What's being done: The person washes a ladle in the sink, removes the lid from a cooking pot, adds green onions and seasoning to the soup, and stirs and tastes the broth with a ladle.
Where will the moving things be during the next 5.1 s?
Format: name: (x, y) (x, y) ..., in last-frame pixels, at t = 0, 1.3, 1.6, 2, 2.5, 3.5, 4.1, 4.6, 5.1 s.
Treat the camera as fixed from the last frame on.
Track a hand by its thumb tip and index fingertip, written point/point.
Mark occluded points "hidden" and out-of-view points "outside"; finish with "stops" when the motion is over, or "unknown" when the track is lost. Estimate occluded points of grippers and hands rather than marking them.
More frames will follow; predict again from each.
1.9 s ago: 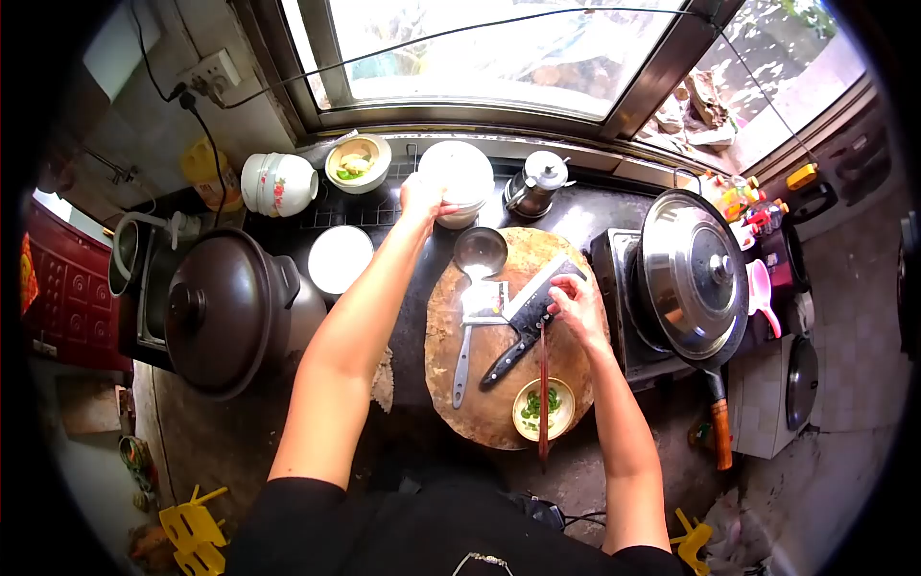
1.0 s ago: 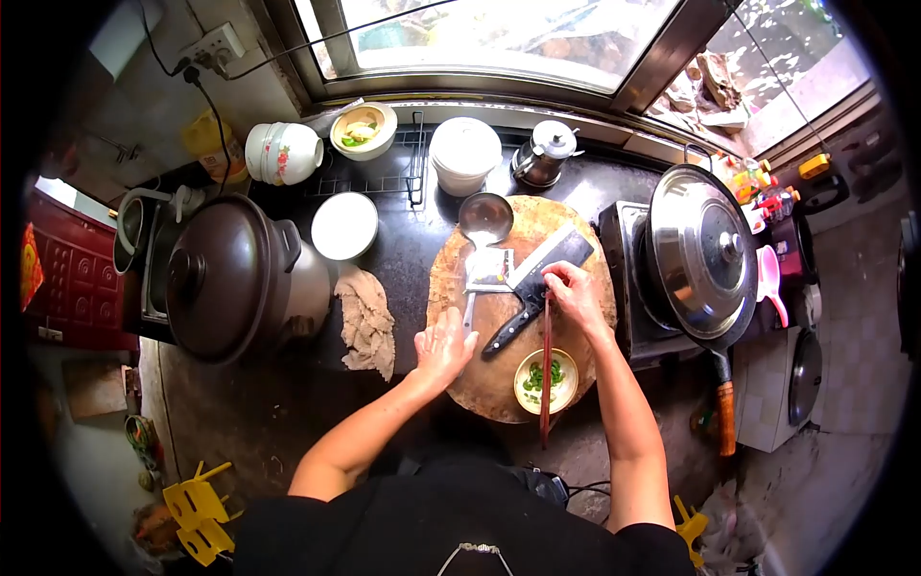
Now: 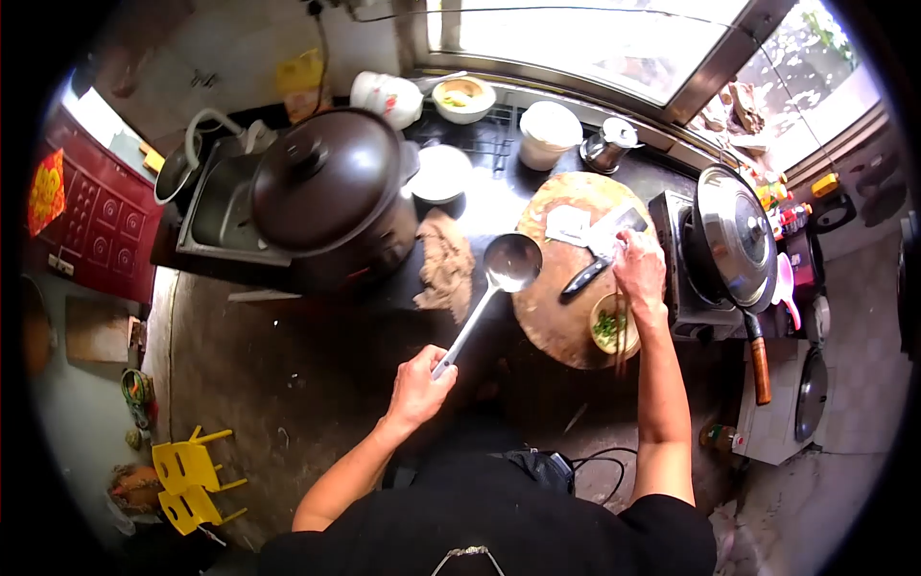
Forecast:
metal ladle: (491, 291) (173, 239) (181, 204) (194, 191) (199, 187) (214, 207) (209, 201) (216, 204) (220, 199)
brown dish scrubbing rag: hidden hidden (281, 202) (281, 202) (281, 202) (233, 192) (241, 210) (266, 219) (261, 225)
left hand: (453, 369)/(445, 363) (174, 276)/(179, 275) (179, 234)/(184, 235) (188, 218)/(195, 219) (191, 213)/(200, 217) (200, 253)/(200, 245) (196, 246)/(195, 240) (196, 248)/(197, 244) (204, 237)/(206, 229)
right hand: (619, 243)/(622, 236) (246, 178)/(248, 178) (256, 141)/(258, 142) (256, 193)/(257, 191) (238, 196)/(234, 200) (226, 195)/(230, 191) (239, 192)/(246, 189) (269, 195)/(268, 196) (264, 207)/(275, 206)

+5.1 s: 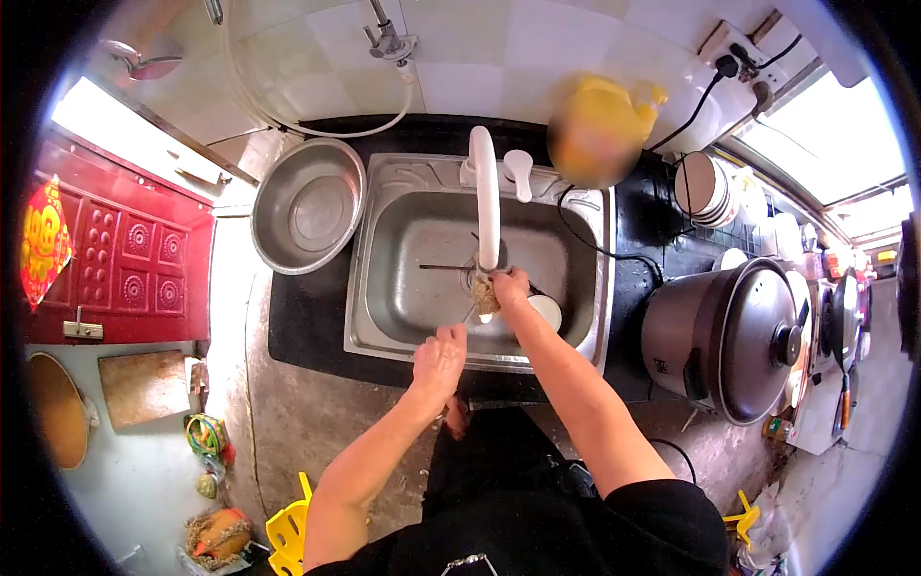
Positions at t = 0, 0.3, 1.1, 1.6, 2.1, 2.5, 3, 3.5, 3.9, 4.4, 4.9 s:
metal ladle: (482, 291) (498, 285) (470, 262) (453, 278) (455, 290) (461, 304) (471, 289) (448, 263) (445, 289) (451, 277) (458, 269)
brown dish scrubbing rag: (485, 294) (499, 288) (521, 321) (489, 291) (494, 294) (498, 295) (494, 298) (513, 294) (496, 268) (541, 306) (511, 267)
left hand: (450, 348)/(449, 336) (471, 337)/(469, 325) (479, 250)/(478, 245) (462, 258)/(472, 258) (466, 268)/(462, 257) (477, 272)/(479, 253) (492, 281)/(493, 278) (486, 257)/(487, 264) (474, 263)/(473, 258) (461, 251)/(469, 253) (472, 249)/(479, 257)
right hand: (493, 271)/(503, 267) (500, 271)/(494, 269) (529, 278)/(539, 279) (479, 287)/(480, 277) (477, 279)/(474, 254) (499, 265)/(507, 255) (502, 260)/(505, 263) (508, 247)/(484, 256) (493, 265)/(502, 265) (499, 288)/(491, 274) (513, 270)/(509, 242)

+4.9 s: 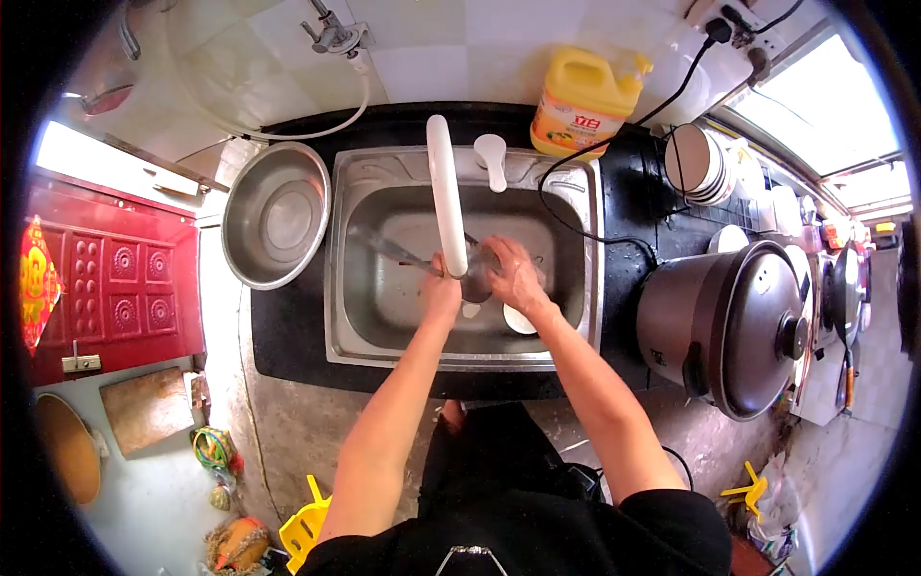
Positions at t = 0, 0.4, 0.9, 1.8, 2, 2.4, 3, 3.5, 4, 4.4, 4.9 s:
metal ladle: (435, 268) (438, 288) (425, 309) (467, 420) (566, 487) (701, 539) (768, 497) (795, 329) (795, 305) stops
brown dish scrubbing rag: (492, 259) (524, 249) (524, 249) (524, 249) (524, 249) (524, 249) hidden hidden hidden hidden hidden
left hand: (446, 247)/(456, 253) (460, 272)/(459, 270) (396, 286)/(420, 296) (435, 412)/(458, 420) (559, 493)/(563, 494) (666, 537)/(679, 531) (721, 522)/(719, 517) (783, 359)/(778, 355) (798, 330)/(786, 334) (804, 380)/(801, 372) (809, 348)/(808, 320)
right hand: (493, 264)/(487, 235) (488, 263)/(483, 262) (483, 254)/(493, 211) (504, 435)/(496, 422) (585, 480)/(552, 475) (708, 533)/(707, 528) (765, 496)/(767, 492) (774, 429)/(770, 425) (788, 384)/(784, 381) (800, 360)/(795, 362) (775, 369)/(770, 364)

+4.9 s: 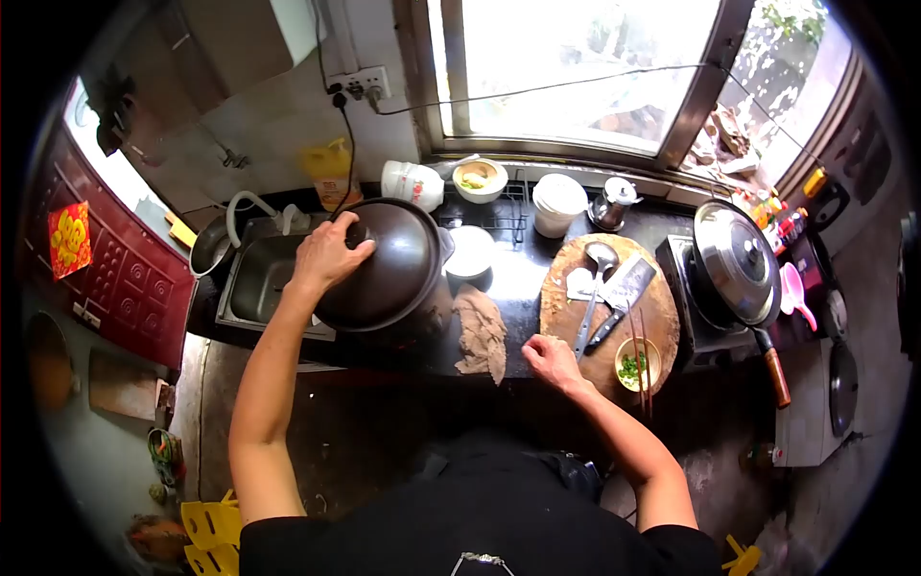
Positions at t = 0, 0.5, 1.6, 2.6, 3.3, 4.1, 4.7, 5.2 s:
dark brown cooker lid: (374, 262) (373, 262) (291, 201) (333, 548) outside outside hidden hidden
left hand: (370, 243)/(353, 218) (367, 246)/(351, 221) (245, 208)/(263, 207) (336, 575)/outside outside outside (222, 526)/(232, 526) (147, 405)/(151, 408)
right hand: (526, 348)/(529, 348) (518, 344)/(520, 346) (451, 356)/(455, 362) (406, 529)/(409, 528) outside (325, 566)/(330, 564) (207, 479)/(210, 478) (146, 393)/(148, 391)

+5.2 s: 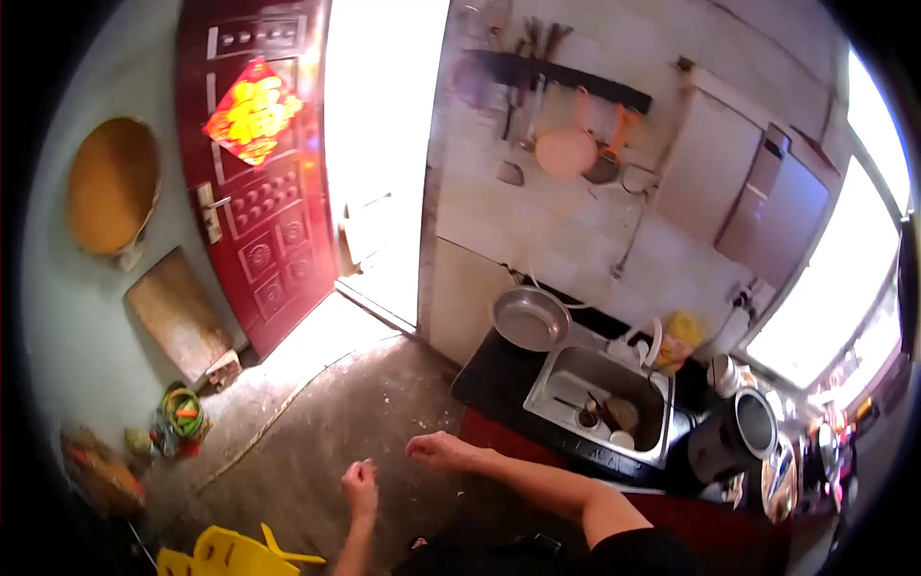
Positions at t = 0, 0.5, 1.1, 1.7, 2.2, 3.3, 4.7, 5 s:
steel wok lid: (828, 451) (828, 451) (828, 451) (828, 451) (828, 451) (828, 451) (841, 434) (828, 448)
left hand: (364, 461)/(368, 469) (432, 427)/(430, 434) (556, 552)/(552, 548) outside (751, 522)/(745, 525) (774, 476)/(770, 476) (821, 496)/(822, 493) (820, 500)/(821, 496)
right hand: (412, 458)/(408, 454) (432, 426)/(431, 425) (564, 552)/(569, 549) outside (755, 538)/(751, 535) (808, 501)/(806, 499) (855, 431)/(853, 429) (844, 439)/(844, 435)

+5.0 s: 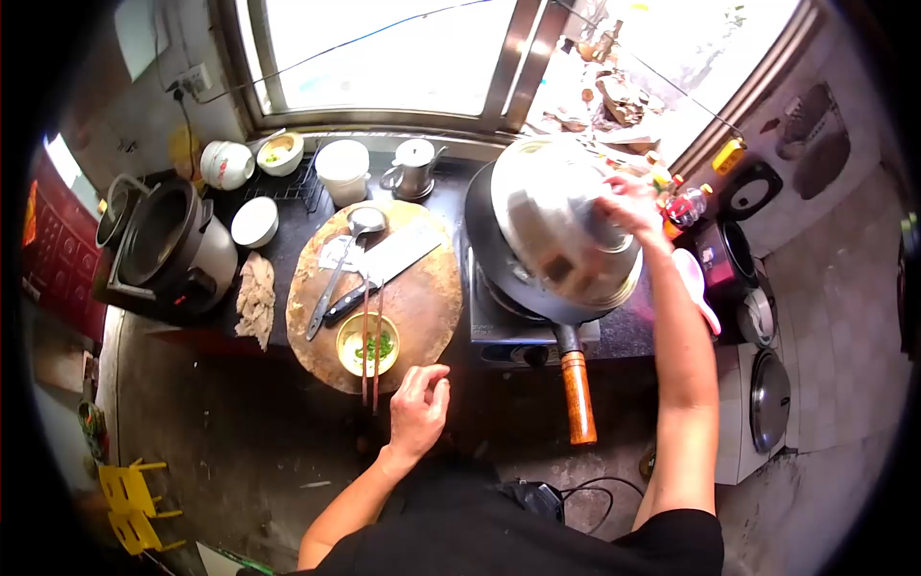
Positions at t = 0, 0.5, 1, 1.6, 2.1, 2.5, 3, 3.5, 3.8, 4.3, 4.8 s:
steel wok lid: (566, 220) (549, 235) (558, 231) stops
white steamer tray with buns: (762, 313) (762, 313) (762, 313) (762, 313) (762, 313) (769, 310) (804, 304) (799, 300) (799, 298) (811, 299) (820, 279)
left hand: (443, 383)/(443, 372) (472, 396)/(475, 388) (618, 444)/(615, 440) (712, 413)/(706, 412) (762, 354)/(758, 353) (757, 345)/(753, 344) (755, 314)/(755, 311) (764, 342)/(766, 333) (764, 347)/(767, 339) (750, 314)/(753, 303) (717, 330)/(712, 319)
right hand: (599, 196)/(598, 188) (584, 227)/(597, 199) (717, 380)/(714, 375) (759, 376)/(757, 374) (777, 333)/(767, 336) (771, 328)/(765, 327) (808, 327)/(804, 325) (803, 323)/(798, 322) (805, 321)/(801, 320) (818, 324)/(817, 324) (823, 303)/(809, 302)

